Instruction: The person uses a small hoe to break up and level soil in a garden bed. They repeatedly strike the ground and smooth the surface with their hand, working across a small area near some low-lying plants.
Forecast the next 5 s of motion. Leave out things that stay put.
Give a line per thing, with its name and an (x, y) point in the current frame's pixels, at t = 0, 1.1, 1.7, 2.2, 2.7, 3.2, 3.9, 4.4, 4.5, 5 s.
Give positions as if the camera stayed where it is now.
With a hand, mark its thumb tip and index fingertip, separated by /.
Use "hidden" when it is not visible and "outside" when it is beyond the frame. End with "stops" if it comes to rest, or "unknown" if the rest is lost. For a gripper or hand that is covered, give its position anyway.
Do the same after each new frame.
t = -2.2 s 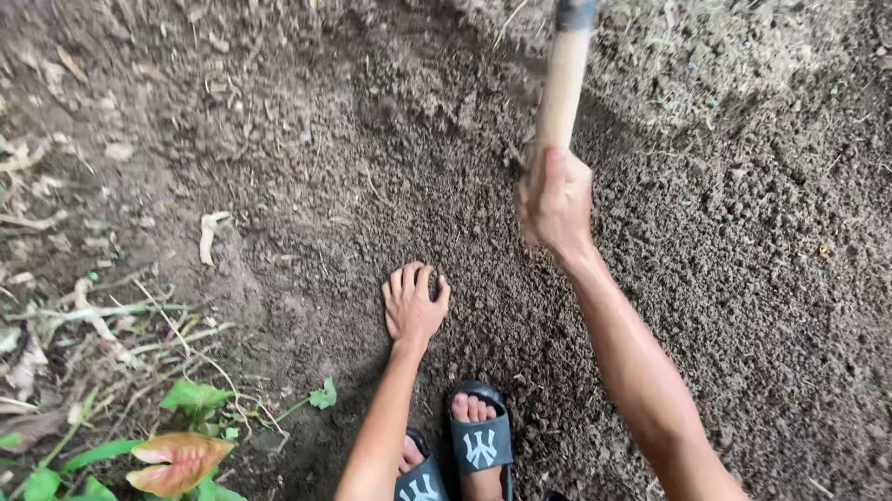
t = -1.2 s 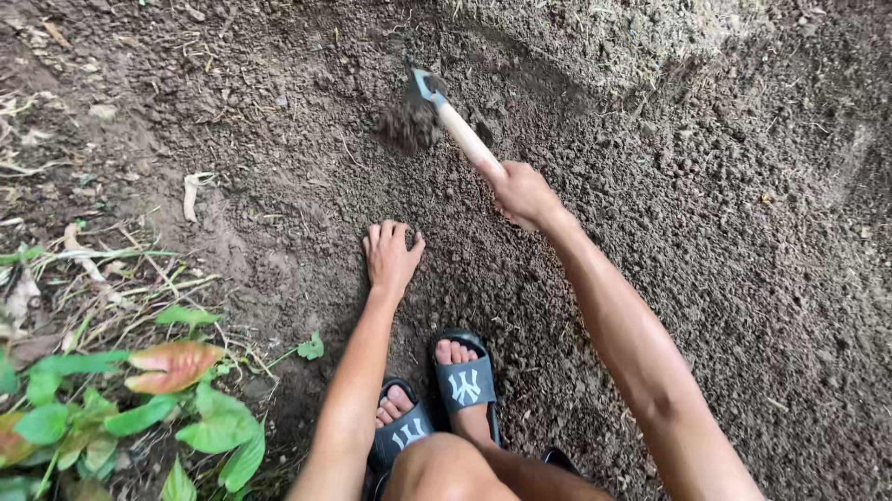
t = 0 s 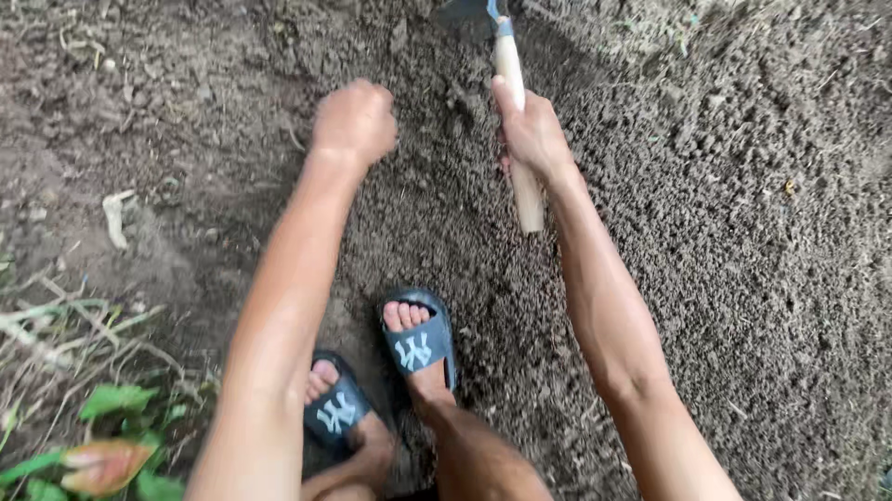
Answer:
small hoe with wooden handle: (510, 81) (582, 48) (509, 72) (511, 40) (550, 50) (555, 15) (501, 117) (460, 61) (470, 54) (434, 50)
left hand: (379, 118)/(377, 114) (429, 177)/(406, 193) (430, 193)/(424, 139) (439, 212)/(434, 203) (451, 207)/(416, 203) (403, 158)/(385, 109) (430, 213)/(414, 200) (353, 87)/(323, 36) (345, 109)/(340, 72) (397, 196)/(411, 186)
right hand: (498, 86)/(498, 121) (555, 70)/(540, 85) (510, 85)/(512, 104) (509, 61)/(506, 71) (542, 78)/(526, 113) (523, 58)/(508, 74) (513, 150)/(534, 168) (458, 74)/(477, 77) (467, 87)/(485, 97) (432, 84)/(446, 100)

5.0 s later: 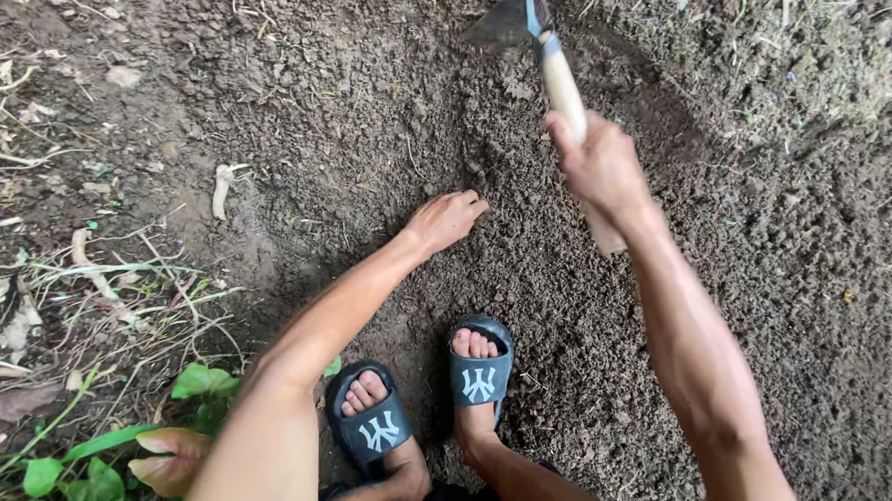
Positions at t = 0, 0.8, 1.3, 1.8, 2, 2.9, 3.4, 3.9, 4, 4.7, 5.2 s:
small hoe with wooden handle: (564, 97) (614, 35) (582, 46) (592, 39) (507, 82) (472, 65) (573, 62) (605, 73) (553, 73) (730, 211) (557, 146)
left hand: (463, 218)/(477, 211) (416, 186)/(416, 175) (389, 154)/(379, 140) (366, 136)/(360, 116) (358, 132)/(349, 93) (426, 223)/(410, 217) (325, 125)/(322, 97) (347, 109)/(340, 69) (345, 108)/(339, 70) (503, 221)/(468, 176) (538, 298)/(533, 285)
right hand: (555, 126)/(558, 143) (563, 42)/(555, 64) (553, 64)/(543, 97) (555, 33)/(543, 55) (521, 106)/(539, 120) (467, 92)/(469, 117) (549, 76)/(529, 118) (582, 68)/(559, 112) (534, 103)/(526, 124) (726, 252)/(749, 251) (564, 175)/(569, 208)

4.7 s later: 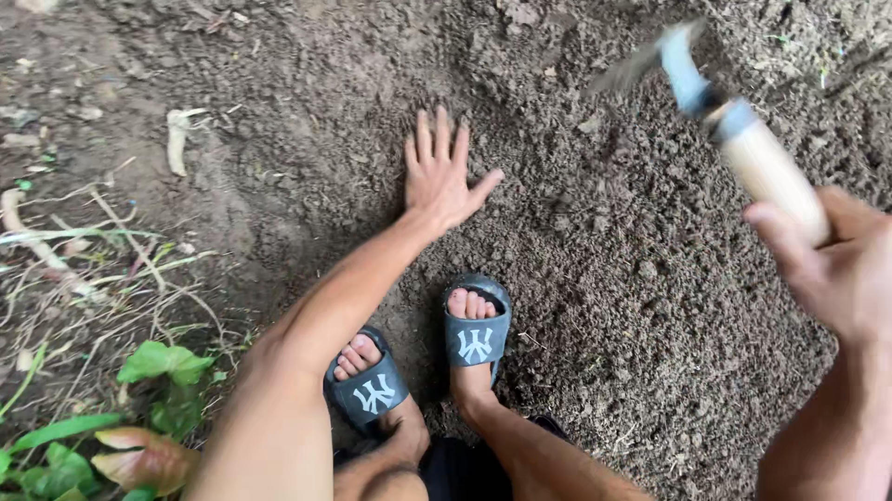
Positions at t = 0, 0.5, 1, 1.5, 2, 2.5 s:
small hoe with wooden handle: (760, 160) (563, 84) (711, 185) (466, 12) outside outside
left hand: (499, 172)/(462, 122) (537, 257)/(534, 243) (506, 182)/(514, 161) (426, 137)/(418, 100) (414, 143)/(394, 93) (413, 141)/(393, 102)
right hand: (750, 209)/(777, 208) (570, 118)/(575, 157) (724, 227)/(765, 215) (483, 73)/(496, 76) outside outside

